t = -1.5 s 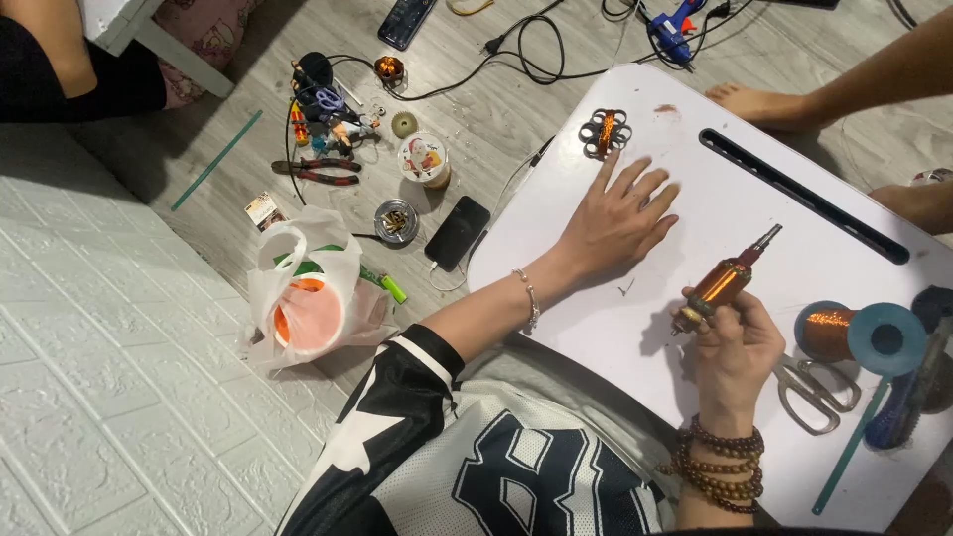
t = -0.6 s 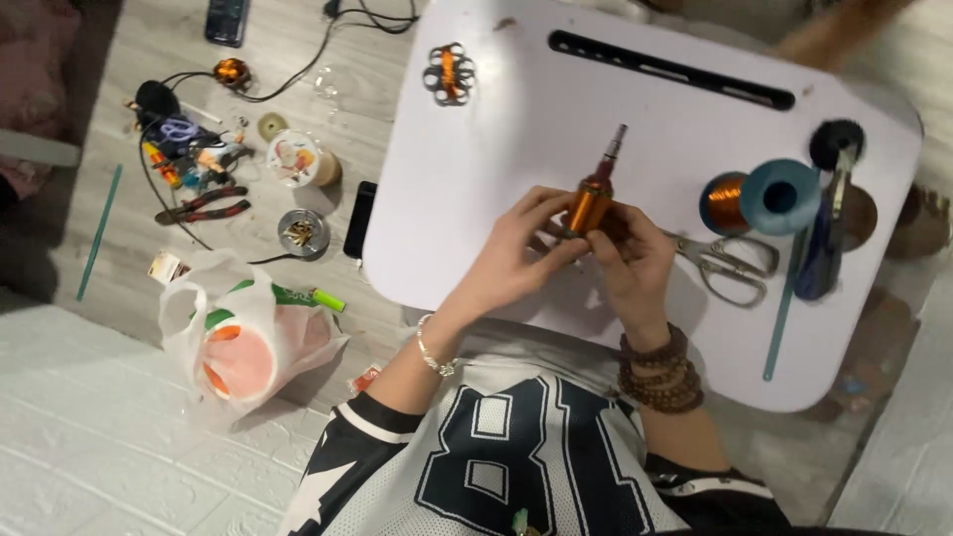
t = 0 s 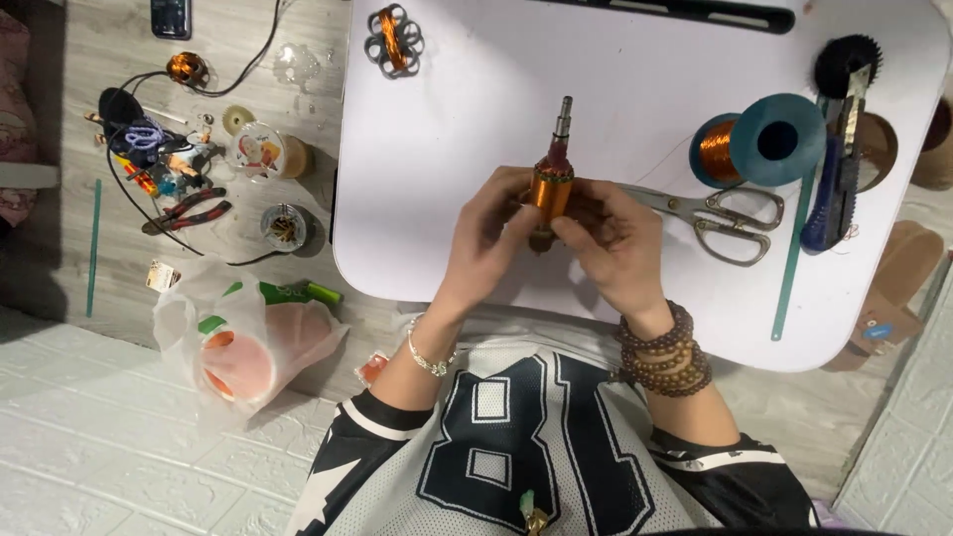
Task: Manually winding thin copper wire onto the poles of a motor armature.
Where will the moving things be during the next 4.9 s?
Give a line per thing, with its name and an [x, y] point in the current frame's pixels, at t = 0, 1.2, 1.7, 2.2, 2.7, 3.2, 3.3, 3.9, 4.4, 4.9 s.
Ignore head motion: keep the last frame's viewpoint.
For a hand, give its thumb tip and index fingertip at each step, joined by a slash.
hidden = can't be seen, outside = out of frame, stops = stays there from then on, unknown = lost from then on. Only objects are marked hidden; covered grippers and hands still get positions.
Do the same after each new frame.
copper-wound motor armature: [552, 186] [521, 187] [533, 191] [528, 197] [532, 192] [532, 188] [536, 188] [526, 187] [532, 185] [532, 181]
thin loose copper wire: [663, 158] [641, 174] stops
left hand: [537, 209]/[550, 177] [525, 224]/[535, 187] [511, 225]/[533, 171] [519, 228]/[534, 178] [508, 219]/[524, 172] [526, 216]/[538, 170] [528, 213]/[539, 170] [526, 224]/[532, 178] [512, 207]/[521, 168] [528, 209]/[526, 154]
right hand: [551, 219]/[559, 186] [555, 218]/[554, 223] [551, 211]/[551, 217] [546, 219]/[545, 226] [542, 213]/[541, 220] [548, 208]/[545, 218] [548, 208]/[546, 215] [539, 210]/[541, 219] [537, 205]/[541, 216] [540, 204]/[542, 210]

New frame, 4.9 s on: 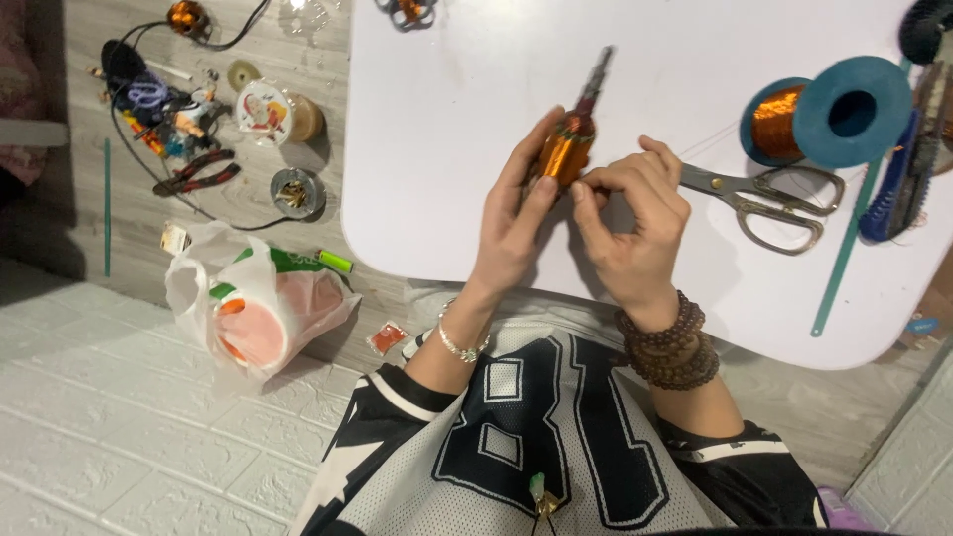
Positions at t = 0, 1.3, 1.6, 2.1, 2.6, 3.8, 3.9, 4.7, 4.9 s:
left hand: [561, 182]/[562, 115] [562, 174]/[578, 131] [538, 170]/[558, 131] [545, 185]/[561, 141] [548, 187]/[558, 131] [550, 189]/[571, 139] [554, 182]/[568, 128] [546, 183]/[555, 127] [544, 191]/[558, 135]

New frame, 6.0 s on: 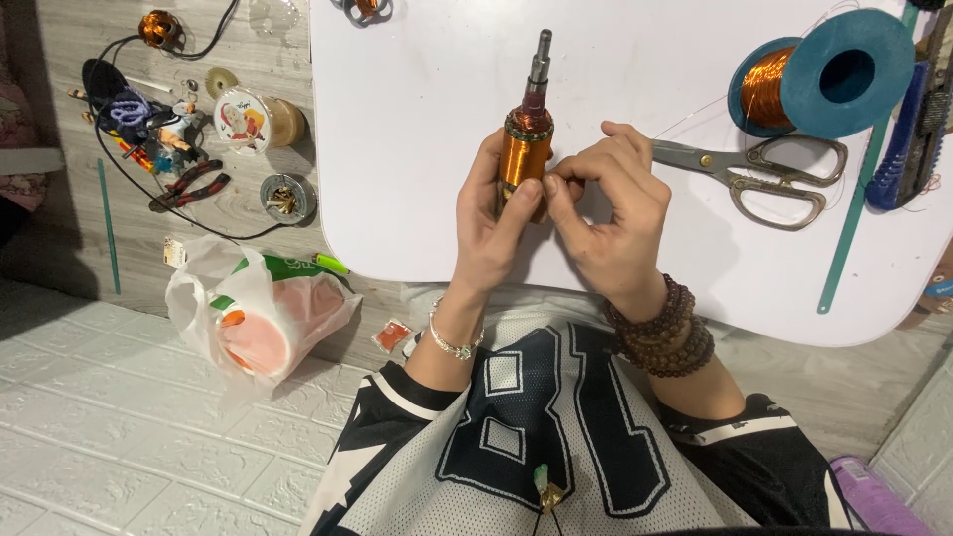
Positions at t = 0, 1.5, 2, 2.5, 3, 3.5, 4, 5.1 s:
thin loose copper wire: [688, 115] [690, 99] [712, 76] [713, 68] [728, 56] [720, 59] [709, 65] [697, 78]
left hand: [539, 188]/[533, 124] [514, 174]/[528, 120] [503, 179]/[517, 115] [507, 184]/[524, 122] [505, 173]/[529, 117] [504, 165]/[534, 121] [496, 171]/[521, 118] [533, 180]/[538, 113]

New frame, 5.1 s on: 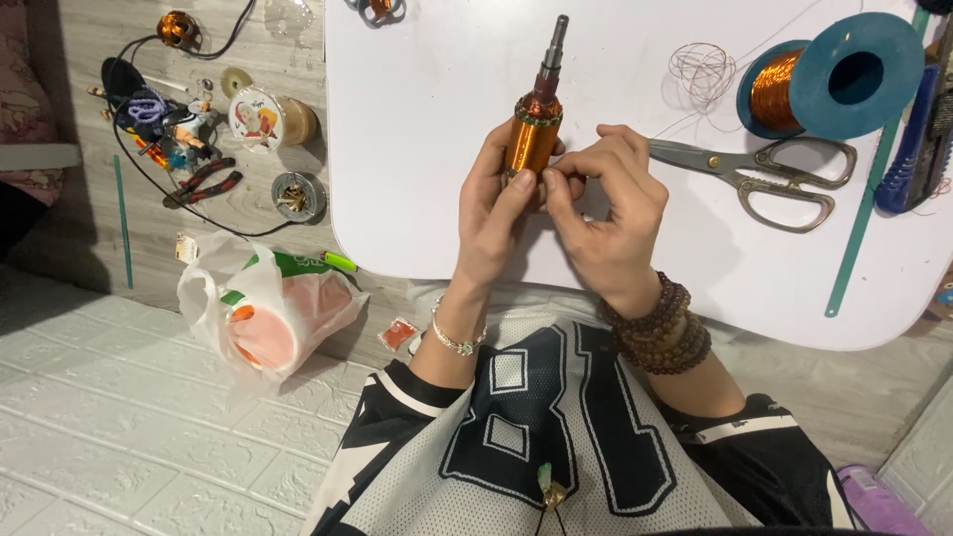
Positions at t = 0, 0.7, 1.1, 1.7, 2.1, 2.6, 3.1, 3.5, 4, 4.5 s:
copper-wound motor armature: [533, 131] [539, 135] [526, 135] [506, 136] [503, 139] [502, 139] [501, 134] [500, 133] [484, 144] [515, 158]
thin loose copper wire: [700, 76] [693, 88] [679, 89] [640, 99] [634, 101] [661, 126] [659, 124] [654, 128] [631, 131] [653, 189]
left hand: [535, 178]/[541, 111] [518, 171]/[536, 116] [493, 153]/[527, 111] [494, 163]/[520, 113] [503, 166]/[524, 120] [477, 154]/[512, 113] [480, 154]/[502, 106] [494, 163]/[497, 111] [503, 174]/[495, 119] [533, 191]/[523, 124]
right hand: [546, 164]/[547, 170] [551, 161]/[552, 166] [541, 160]/[542, 166] [523, 162]/[527, 171] [523, 164]/[523, 172] [525, 158]/[529, 167] [524, 157]/[525, 163] [524, 161]/[527, 164] [534, 272]/[534, 246] [661, 201]/[720, 100]

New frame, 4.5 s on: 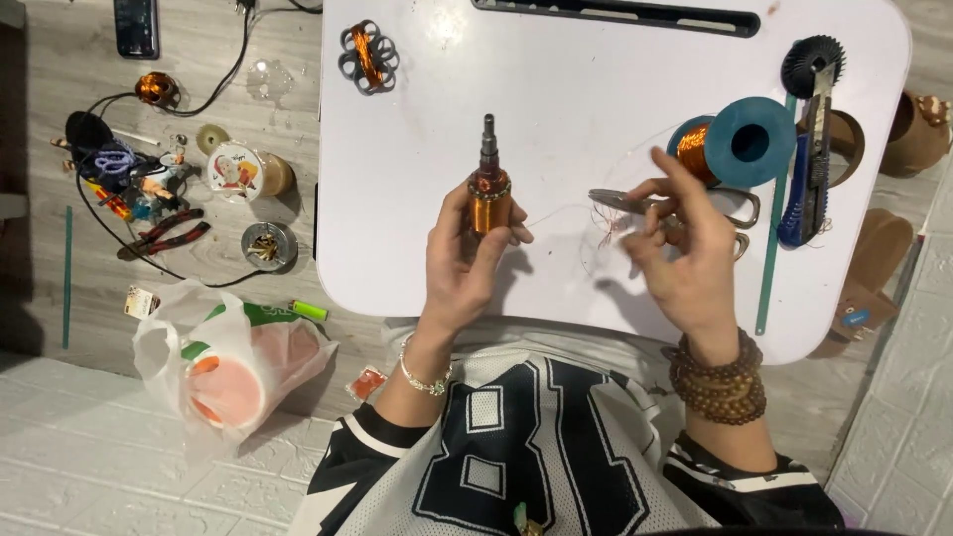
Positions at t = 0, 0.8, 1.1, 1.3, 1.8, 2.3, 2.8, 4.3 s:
copper-wound motor armature: [490, 198] [586, 181] [527, 166] [513, 168] [559, 166] [596, 194] [619, 209] [613, 200]
thin loose copper wire: [608, 223] [607, 231] [599, 246] [619, 242] [647, 243] [656, 281] [651, 297] [626, 292]
left hand: [506, 226]/[496, 170] [595, 215]/[586, 143] [540, 195]/[531, 139] [521, 197]/[514, 148] [560, 191]/[564, 159] [588, 198]/[607, 204] [601, 212]/[624, 218] [600, 218]/[621, 196]
right hand: [614, 233]/[654, 153] [597, 237]/[588, 239] [614, 247]/[606, 245] [648, 239]/[648, 234] [673, 228]/[669, 220] [657, 265]/[660, 260] [631, 293]/[639, 273] [617, 230]/[614, 238]

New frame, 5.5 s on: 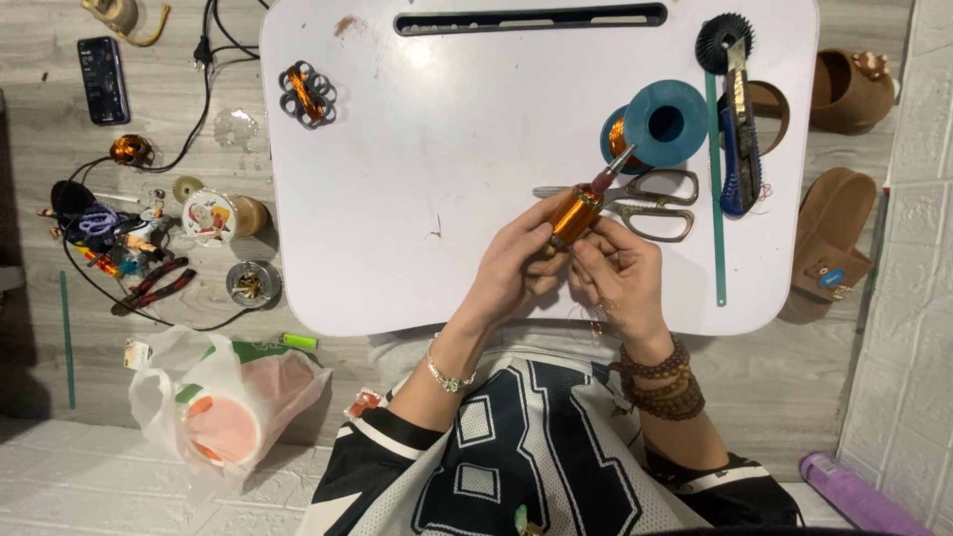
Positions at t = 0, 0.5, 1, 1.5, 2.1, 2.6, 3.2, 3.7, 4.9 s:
copper-wound motor armature: [578, 214] [577, 219] [556, 203] [549, 209] [524, 207] [522, 203] [523, 195] [524, 207] [525, 210]
thin loose copper wire: [599, 313] [594, 301] [594, 280] [602, 292] [616, 291] [620, 286] [623, 279] [597, 260] [536, 252]
left hand: [545, 224]/[575, 189] [543, 219]/[580, 185] [544, 228]/[551, 181] [537, 232]/[549, 171] [544, 237]/[530, 174] [542, 228]/[530, 173] [515, 220]/[517, 158] [538, 235]/[516, 169] [507, 236]/[516, 175]
right hand: [579, 243]/[574, 218] [588, 241]/[587, 218] [583, 243]/[577, 236] [608, 234]/[596, 238] [624, 232]/[615, 236] [629, 229]/[618, 235] [624, 221]/[616, 223] [606, 237]/[608, 223] [532, 233]/[533, 240]

